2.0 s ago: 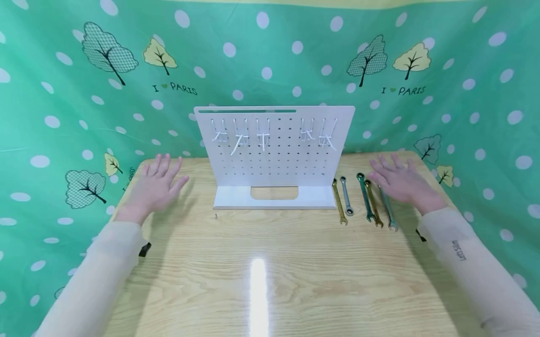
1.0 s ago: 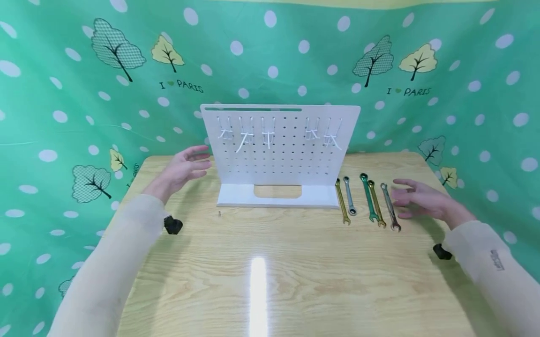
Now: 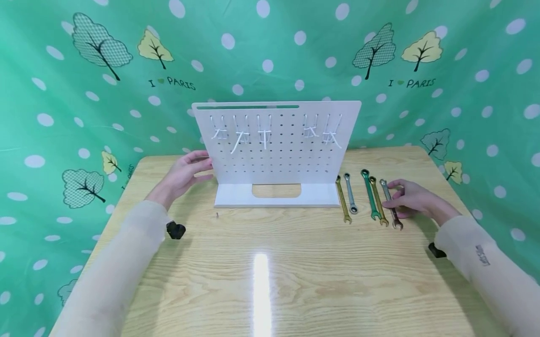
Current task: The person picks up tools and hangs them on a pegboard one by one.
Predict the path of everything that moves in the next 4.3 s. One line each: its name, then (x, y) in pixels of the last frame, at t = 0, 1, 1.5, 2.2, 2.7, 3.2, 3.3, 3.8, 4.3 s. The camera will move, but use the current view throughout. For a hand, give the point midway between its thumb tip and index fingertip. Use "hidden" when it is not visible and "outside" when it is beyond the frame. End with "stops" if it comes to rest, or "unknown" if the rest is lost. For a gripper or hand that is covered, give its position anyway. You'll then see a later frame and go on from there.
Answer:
silver combination wrench: (391, 205) (395, 201) (390, 190) (362, 189) (349, 187) (343, 188) (342, 187) (338, 176) (335, 173)
left hand: (207, 158) (206, 146) stops
right hand: (384, 196) (389, 196) (384, 183) (358, 182) (348, 183) (343, 184) (343, 183) (337, 174) (334, 172)

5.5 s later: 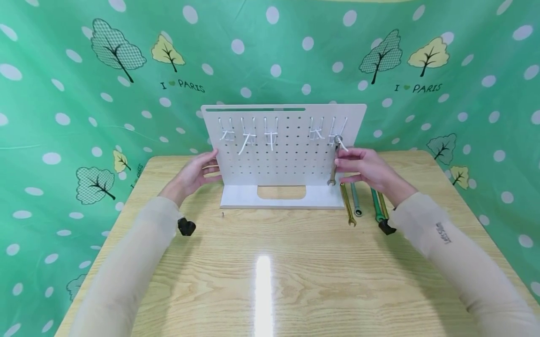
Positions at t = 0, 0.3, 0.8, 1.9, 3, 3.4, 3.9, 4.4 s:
gold combination wrench: (383, 206) (383, 206) (383, 206) (383, 206) (385, 204) (385, 205) (387, 204) (370, 194)
right hand: (334, 160) (332, 157) (337, 158) (385, 189) (382, 194) (379, 196) (384, 195) (370, 181)

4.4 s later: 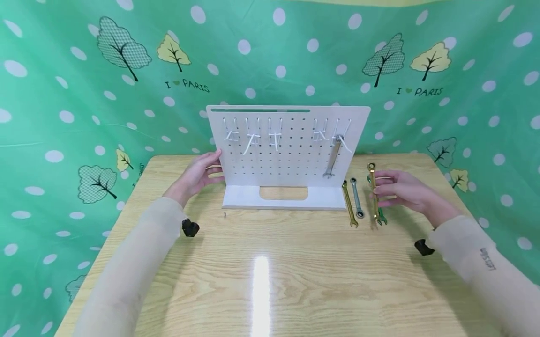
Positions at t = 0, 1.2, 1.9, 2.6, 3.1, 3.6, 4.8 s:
gold combination wrench: (374, 195) (324, 167) (319, 162) (318, 157) (318, 156) stops
right hand: (372, 183) (321, 163) (319, 158) (318, 152) (321, 152) (325, 155) (374, 189)

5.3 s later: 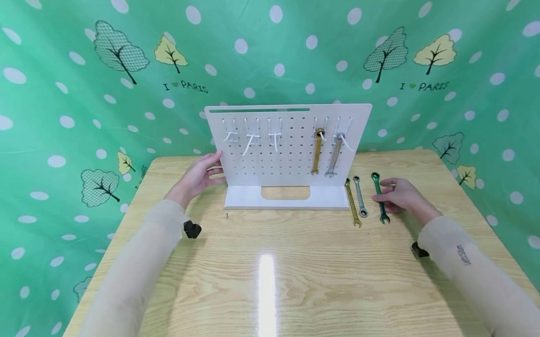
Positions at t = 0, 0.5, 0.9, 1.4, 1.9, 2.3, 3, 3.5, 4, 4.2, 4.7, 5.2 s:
green combination wrench: (380, 198) (379, 199) (380, 200) (380, 200) (371, 196) (354, 196) (315, 185) (296, 175) (283, 180) (283, 176) (282, 178) (278, 178)
right hand: (376, 191) (375, 193) (374, 194) (374, 194) (366, 189) (348, 191) (309, 182) (290, 174) (278, 179) (277, 176) (276, 178) (272, 177)

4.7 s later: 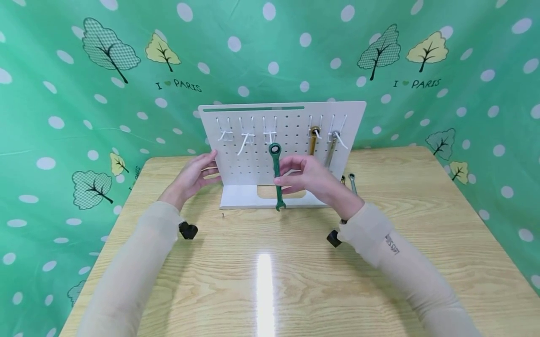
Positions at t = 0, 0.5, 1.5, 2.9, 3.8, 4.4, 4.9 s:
green combination wrench: (278, 177) (274, 177) (272, 161) (270, 153) stops
right hand: (272, 177) (268, 176) (267, 157) (287, 165) (360, 186) (352, 190) (351, 190)

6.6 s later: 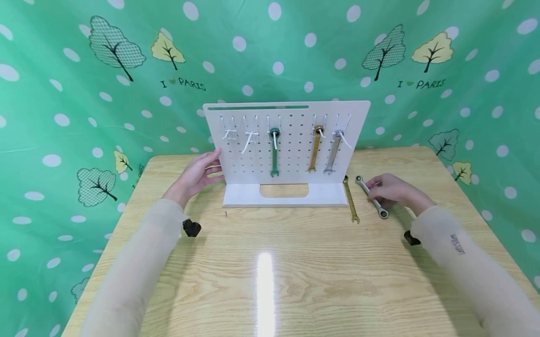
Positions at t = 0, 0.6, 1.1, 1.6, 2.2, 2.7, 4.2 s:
silver double-ring wrench: (371, 197) (334, 195) (281, 186) (254, 179) (246, 174) (250, 170) (253, 152)
right hand: (365, 193) (330, 192) (275, 183) (248, 176) (241, 172) (245, 166) (256, 151)

